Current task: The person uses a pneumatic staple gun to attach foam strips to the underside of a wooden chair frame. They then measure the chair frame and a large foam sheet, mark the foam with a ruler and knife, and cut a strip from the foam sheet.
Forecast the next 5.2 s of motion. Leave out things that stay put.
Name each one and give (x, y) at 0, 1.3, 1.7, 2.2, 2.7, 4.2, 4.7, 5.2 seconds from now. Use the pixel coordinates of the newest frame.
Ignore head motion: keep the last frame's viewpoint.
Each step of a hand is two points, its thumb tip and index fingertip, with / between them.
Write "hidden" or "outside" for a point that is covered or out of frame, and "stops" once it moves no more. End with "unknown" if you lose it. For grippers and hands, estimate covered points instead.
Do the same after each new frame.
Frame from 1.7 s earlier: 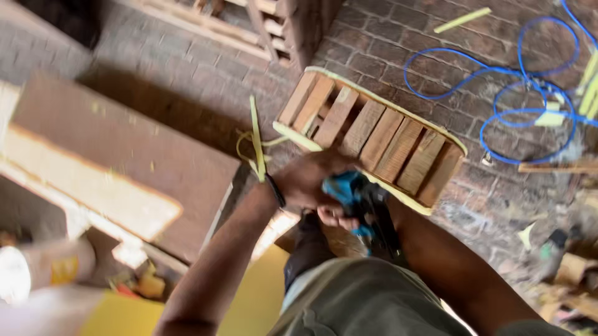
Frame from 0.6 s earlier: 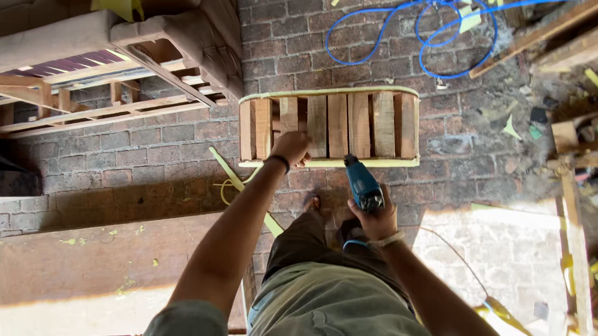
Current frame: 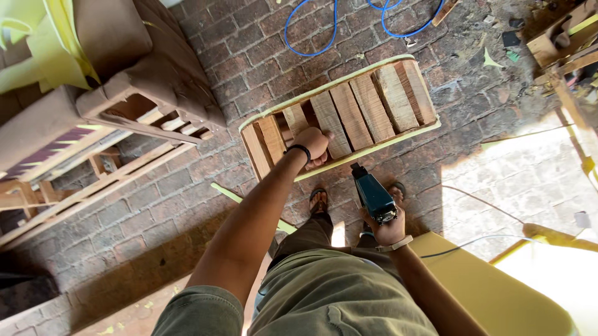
blue pneumatic staple gun: (374, 196) (355, 189) (354, 190) (353, 191) (349, 191) (359, 184) stops
slatted wooden chair frame with foam edging: (340, 117) (352, 121) (355, 118) (357, 122) (354, 119) (338, 113) stops
left hand: (328, 135)/(328, 149) (327, 132)/(319, 151) (329, 131)/(315, 154) (327, 132)/(321, 150) (327, 131)/(315, 152) (335, 129)/(320, 153) stops
right hand: (361, 211)/(368, 205) (346, 198)/(351, 193) (343, 196)/(349, 189) (345, 199)/(350, 192) (342, 198)/(346, 190) (352, 200)/(358, 196) stops

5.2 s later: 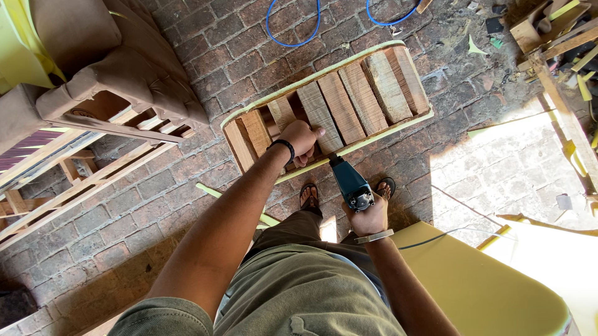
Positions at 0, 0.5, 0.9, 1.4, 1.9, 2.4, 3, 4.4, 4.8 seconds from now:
blue pneumatic staple gun: (350, 183) (349, 183) (349, 178) (359, 177) (357, 176) (358, 176) (379, 168) (388, 135) (374, 142)
right hand: (345, 204)/(350, 197) (343, 203)/(349, 198) (345, 199)/(350, 196) (354, 197)/(361, 194) (350, 196)/(359, 189) (350, 196)/(358, 189) (373, 190)/(381, 177) (402, 158)/(402, 143) (391, 162)/(395, 152)

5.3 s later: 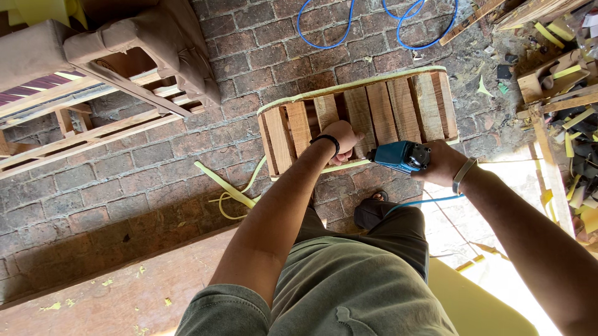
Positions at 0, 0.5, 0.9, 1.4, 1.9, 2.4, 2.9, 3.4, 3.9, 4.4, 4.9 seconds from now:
blue pneumatic staple gun: (400, 156) (407, 158) (392, 159) (392, 158) (389, 157) (419, 191) (425, 207) (443, 213) (459, 203) (547, 198) (558, 238)
left hand: (363, 133)/(347, 154) (364, 133)/(347, 154) (366, 133)/(349, 153) (365, 133)/(349, 154) (365, 134)/(348, 153) (362, 138)/(353, 150) (357, 139)/(348, 150) (357, 136)/(352, 144) (360, 137)/(344, 142) (359, 136)/(346, 136) (348, 149)/(349, 146)
right hand: (414, 177)/(415, 168) (420, 182)/(421, 171) (407, 181)/(408, 170) (409, 179)/(410, 169) (408, 176)/(410, 165) (413, 212)/(418, 193) (408, 222)/(414, 214) (421, 222)/(429, 213) (445, 191)/(452, 194) (536, 176)/(547, 183) (545, 224)/(559, 223)

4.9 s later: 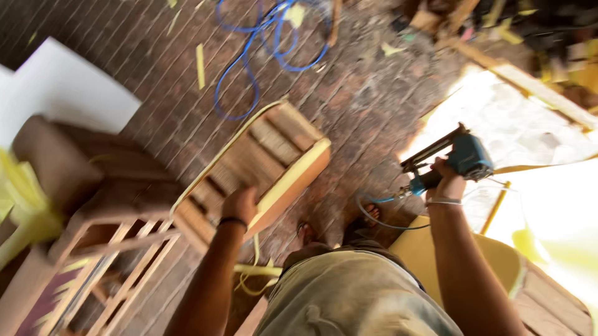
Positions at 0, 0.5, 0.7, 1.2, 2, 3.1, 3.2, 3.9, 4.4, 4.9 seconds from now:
blue pneumatic staple gun: (458, 159) outside outside outside hidden hidden hidden hidden hidden hidden
slatted wooden chair frame with foam edging: (254, 175) (308, 148) (308, 148) hidden hidden hidden hidden hidden hidden hidden
large yellow foam sheet: (556, 205) (556, 205) (556, 205) (556, 205) (556, 205) (556, 205) (556, 205) outside outside outside
left hand: (255, 199)/(255, 196) (320, 138)/(320, 135) (392, 101)/(394, 100) outside outside unknown
right hand: (438, 155)/(451, 145) outside outside outside outside (577, 333)/(567, 334) outside outside outside outside

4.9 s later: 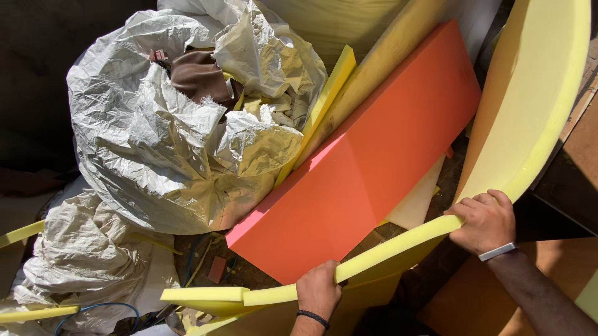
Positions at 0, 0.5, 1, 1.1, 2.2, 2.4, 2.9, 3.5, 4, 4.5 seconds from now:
large yellow foam sheet: (467, 201) (409, 169) (378, 185) (370, 183) (384, 168) (264, 144) stops
smaller yellow foam sheet with stamped patch: (322, 107) (322, 107) (318, 99) (317, 100) (350, 90) (354, 56) (254, 2) hidden outside outside
left hand: (333, 278)/(334, 264) (323, 223)/(311, 212) (339, 247)/(325, 237) (343, 243)/(328, 238) (320, 202)/(297, 201) (309, 187)/(262, 172) (159, 137)/(135, 135) unknown
right hand: (453, 220)/(448, 214) (370, 131)/(370, 136) (315, 115)/(306, 107) (313, 115)/(306, 109) (360, 90)/(359, 89) (380, 1)/outside unknown

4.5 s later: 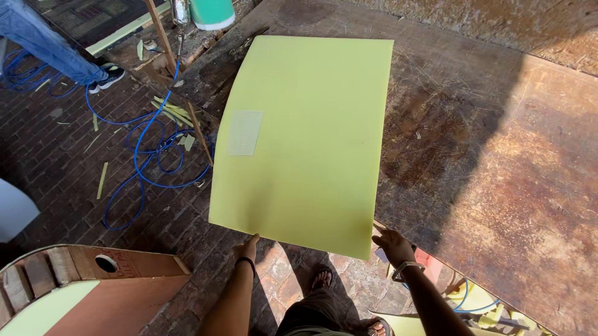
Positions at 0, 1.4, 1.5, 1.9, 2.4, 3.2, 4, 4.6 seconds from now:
smaller yellow foam sheet with stamped patch: (304, 140) (375, 122) (355, 127) stops
long dark hacksaw blade: hidden (224, 83) (224, 83) (224, 83) (226, 89) (238, 106) (109, 300) outside
small tape measure: hidden (147, 44) (147, 44) (147, 44) (146, 53) (192, 97) (125, 256) outside
left hand: (261, 228)/(253, 239) (242, 153)/(241, 166) (228, 139)/(230, 149) (199, 110)/(202, 114) (173, 73)/(165, 59) (223, 117)/(232, 125) (140, 264)/(166, 285) outside
right hand: (374, 237)/(381, 231) (293, 140)/(297, 135) (271, 134)/(274, 128) (224, 126)/(230, 121) (234, 128)/(243, 124) (242, 140)/(239, 145) (152, 276)/(151, 281) outside

